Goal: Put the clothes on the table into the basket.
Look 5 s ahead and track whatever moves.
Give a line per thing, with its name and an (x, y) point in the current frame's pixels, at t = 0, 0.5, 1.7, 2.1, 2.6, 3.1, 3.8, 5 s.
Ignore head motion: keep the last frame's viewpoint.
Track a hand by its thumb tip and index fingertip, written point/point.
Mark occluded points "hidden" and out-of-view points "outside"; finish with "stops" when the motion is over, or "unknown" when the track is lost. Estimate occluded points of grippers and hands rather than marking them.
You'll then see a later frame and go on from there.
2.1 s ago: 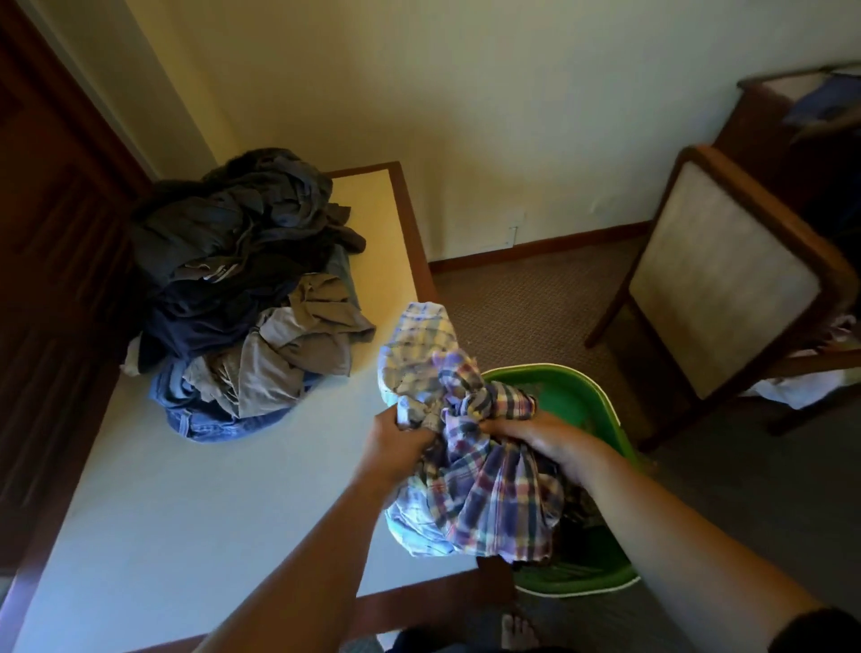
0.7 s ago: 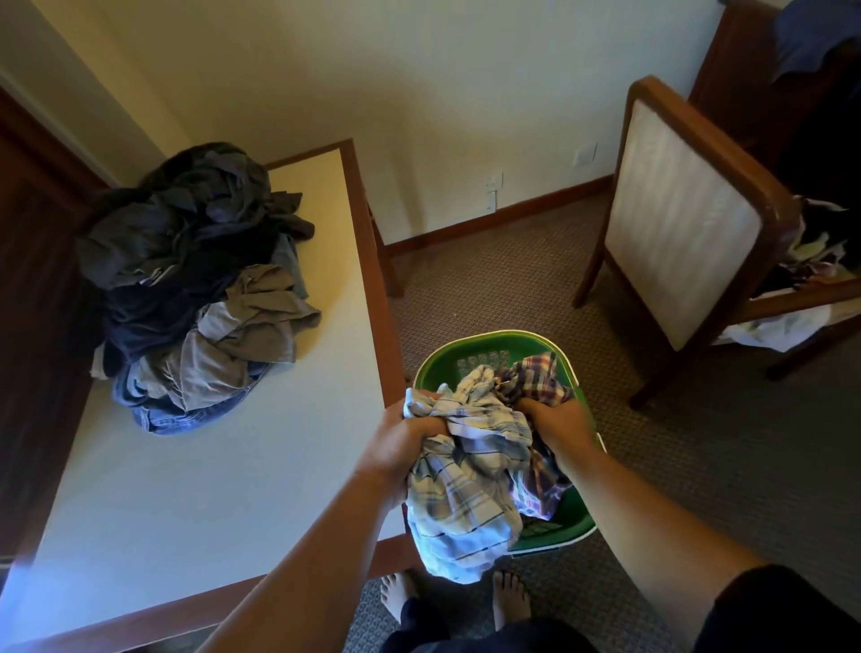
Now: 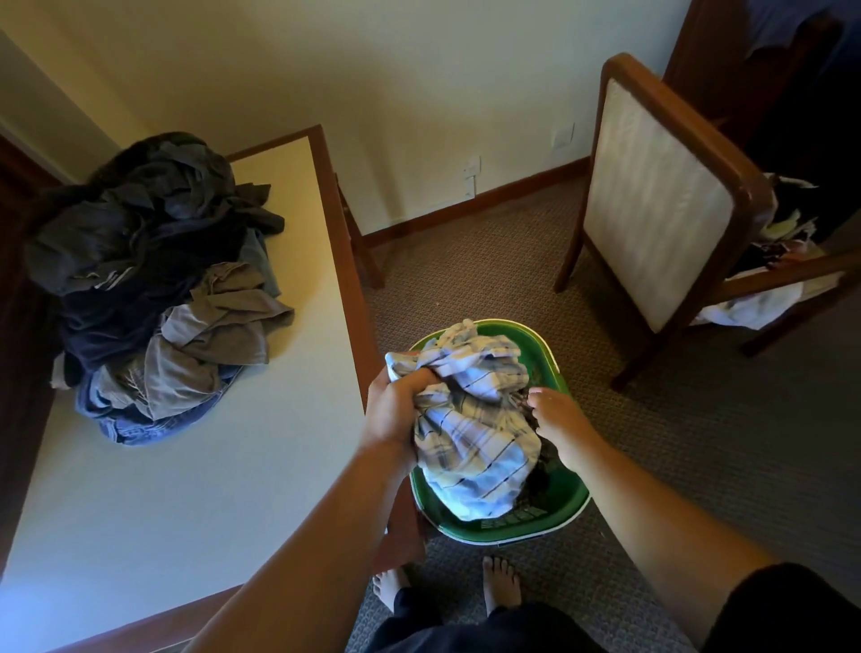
dark gray buttoned garment: (141, 199) (141, 199) (141, 199) (145, 214) (94, 219) (139, 272) (172, 241) (233, 377)
left hand: (440, 387)/(440, 366) (427, 385)/(426, 361) (83, 286)/(36, 280) (93, 299)/(57, 286) outside outside (23, 227)/(27, 210) (22, 356)/(20, 340)
right hand: (531, 399)/(525, 395) (492, 378)/(484, 367) (27, 245)/(64, 215) (60, 258)/(83, 234) (39, 258)/(48, 248) (108, 191)/(176, 171) (75, 325)/(117, 268) (140, 428)/(186, 386)

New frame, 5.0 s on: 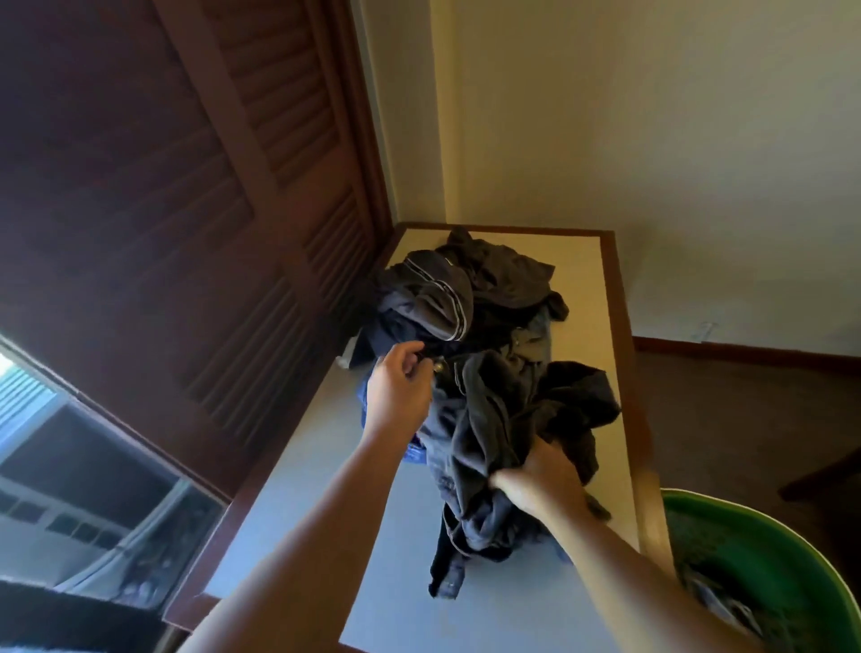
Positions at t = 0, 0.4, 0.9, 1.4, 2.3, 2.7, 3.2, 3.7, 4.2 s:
dark gray buttoned garment: (511, 444) (484, 426) (483, 435) (495, 456) (549, 468) (579, 612) (535, 598) (529, 594) (663, 633)
gray garment with white stripes: (428, 294) (428, 294) (420, 296) (458, 340) (463, 446) (496, 564) (505, 492) (511, 490) (604, 533)
left hand: (426, 360)/(422, 343) (451, 319)/(413, 274) (452, 346)/(455, 353) (479, 337)/(467, 338) (468, 484)/(445, 487) (504, 551)/(490, 544) (538, 447)/(532, 433) (548, 455)/(533, 458) (590, 461)/(580, 444)
right hand: (474, 471)/(500, 442) (455, 450)/(488, 416) (452, 448)/(488, 416) (458, 455)/(494, 417) (496, 480)/(516, 456) (540, 587)/(541, 565) (552, 550)/(548, 536) (530, 545)/(537, 521) (683, 586)/(683, 562)

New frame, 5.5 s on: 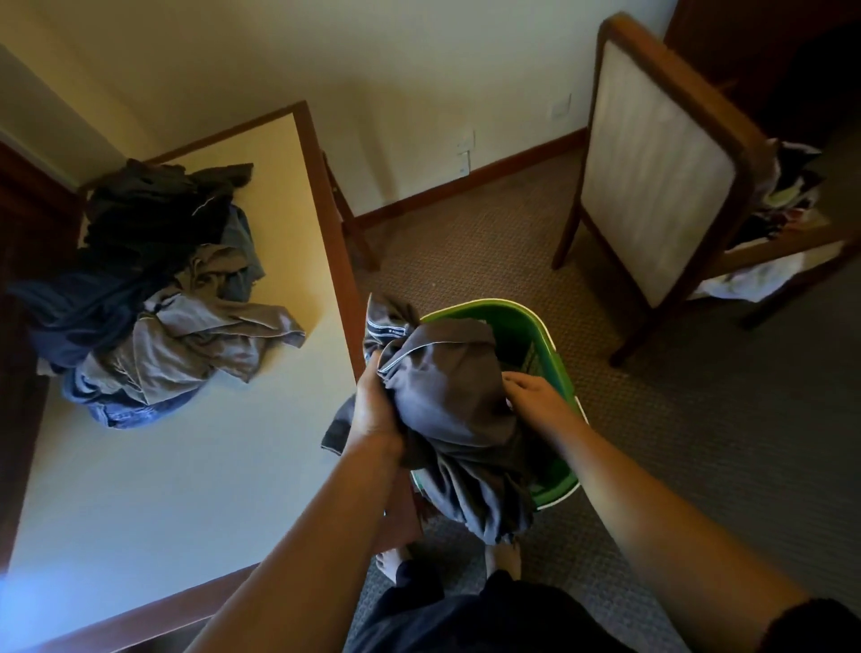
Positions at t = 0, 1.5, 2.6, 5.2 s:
dark gray buttoned garment: (484, 491) (452, 437) hidden hidden
gray garment with white stripes: (441, 390) (426, 441) hidden hidden
dark navy clothing with white piping: (108, 285) (108, 285) (92, 282) (134, 328)
left hand: (379, 362)/(417, 359) (382, 385)/(391, 370) (2, 327)/outside (8, 381)/(11, 370)
right hand: (496, 386)/(480, 386) (428, 390)/(413, 372) (34, 323)/(50, 259) (98, 328)/(88, 332)

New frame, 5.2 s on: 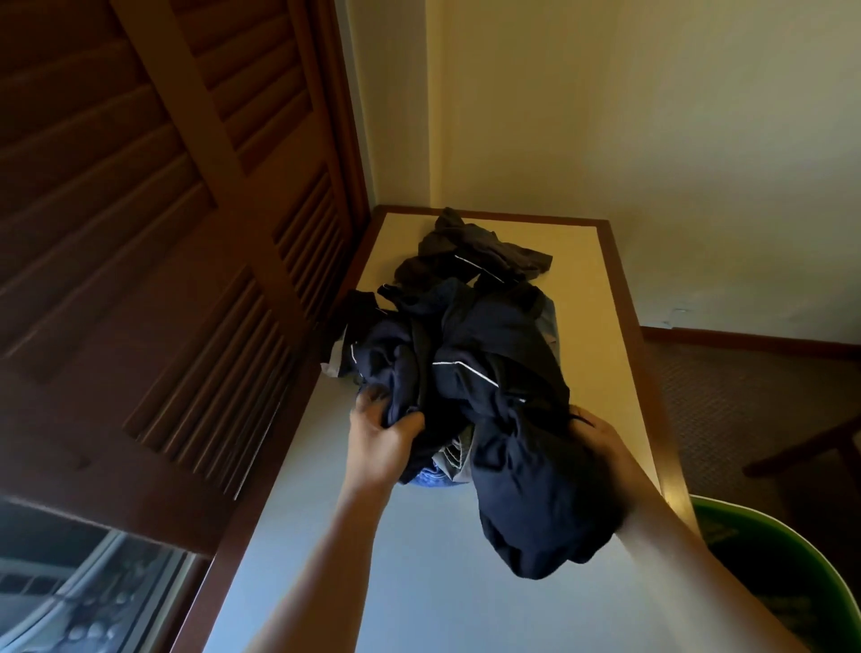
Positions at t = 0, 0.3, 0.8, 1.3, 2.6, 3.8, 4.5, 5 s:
dark navy clothing with white piping: (484, 397) (546, 494) (658, 633) (672, 622) (493, 478) outside outside outside
left hand: (419, 422)/(416, 407) (451, 538)/(448, 514) outside (598, 562)/(534, 501) (516, 533)/(441, 428) outside outside outside
right hand: (544, 422)/(536, 421) (622, 551)/(607, 469) outside outside/(753, 598) (538, 416)/(539, 392) (712, 640)/(720, 618) outside outside

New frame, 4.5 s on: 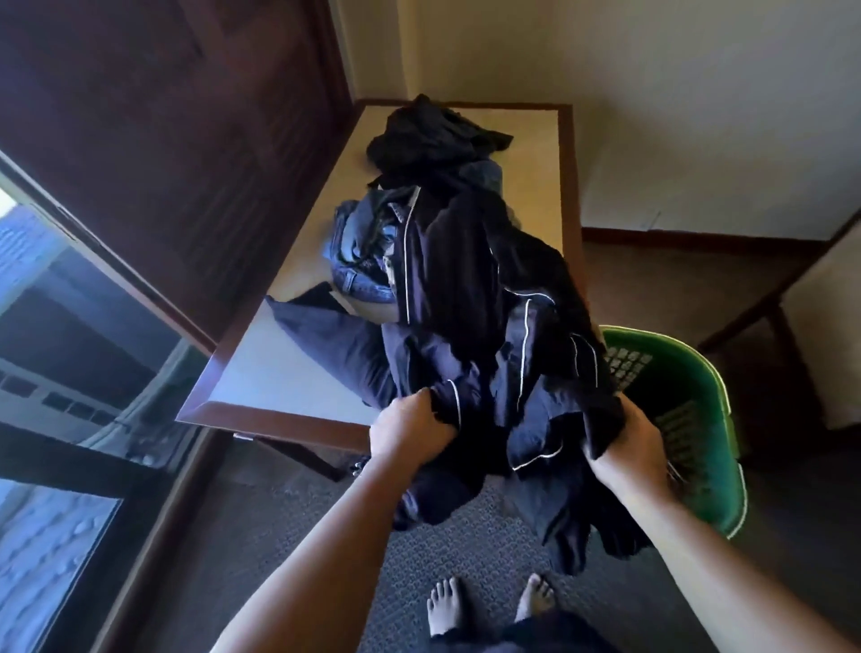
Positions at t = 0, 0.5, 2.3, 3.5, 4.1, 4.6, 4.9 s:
dark navy clothing with white piping: (484, 377) (486, 395) (501, 377) (545, 468) (574, 473) (651, 396) (649, 366)
left hand: (448, 426)/(433, 407) (422, 452)/(432, 435) (485, 348)/(475, 307) (625, 467)/(621, 439) (725, 442)/(727, 434) (810, 299)/outside (803, 272)/(830, 272)
right hand: (586, 427)/(593, 420) (551, 445)/(564, 430) (574, 344)/(588, 365) (758, 416)/(771, 412) (749, 451)/(733, 448) outside/(838, 406) (845, 390)/(829, 364)

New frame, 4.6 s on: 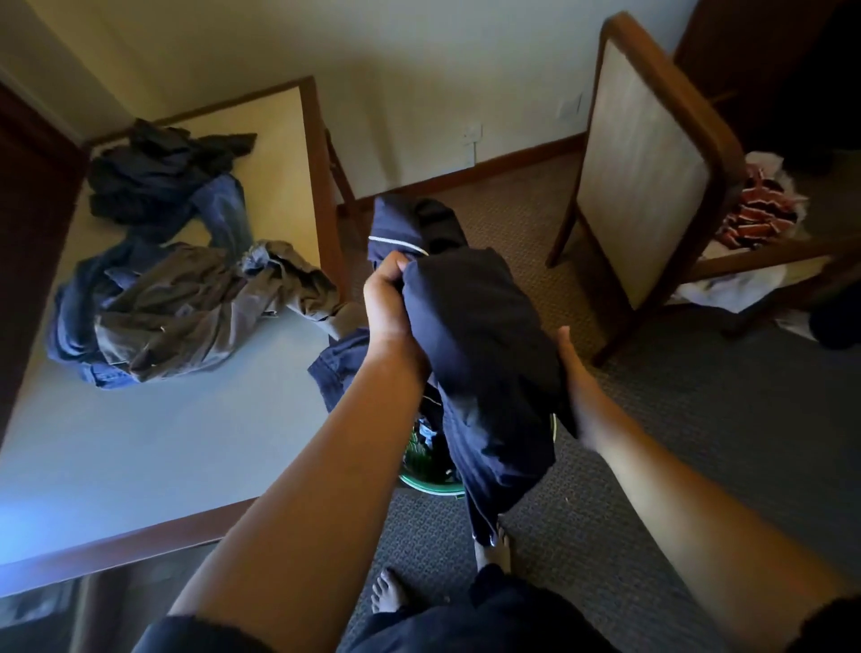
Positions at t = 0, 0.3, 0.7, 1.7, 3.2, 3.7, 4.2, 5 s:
dark navy clothing with white piping: (464, 350) (456, 322) (445, 333) (467, 399) stops
left hand: (417, 272)/(410, 284) (412, 243)/(430, 236) (397, 262)/(377, 247) (384, 364)/(381, 341) (432, 320)/(423, 299) (445, 356)/(425, 336) (455, 377)/(442, 364) (466, 414)/(450, 396)
right hand: (554, 331)/(509, 347) (489, 340)/(498, 307) (483, 317)/(473, 328) (421, 355)/(421, 328) (457, 314)/(454, 290) (465, 350)/(469, 330) (464, 377)/(468, 366) (473, 410)/(478, 392)

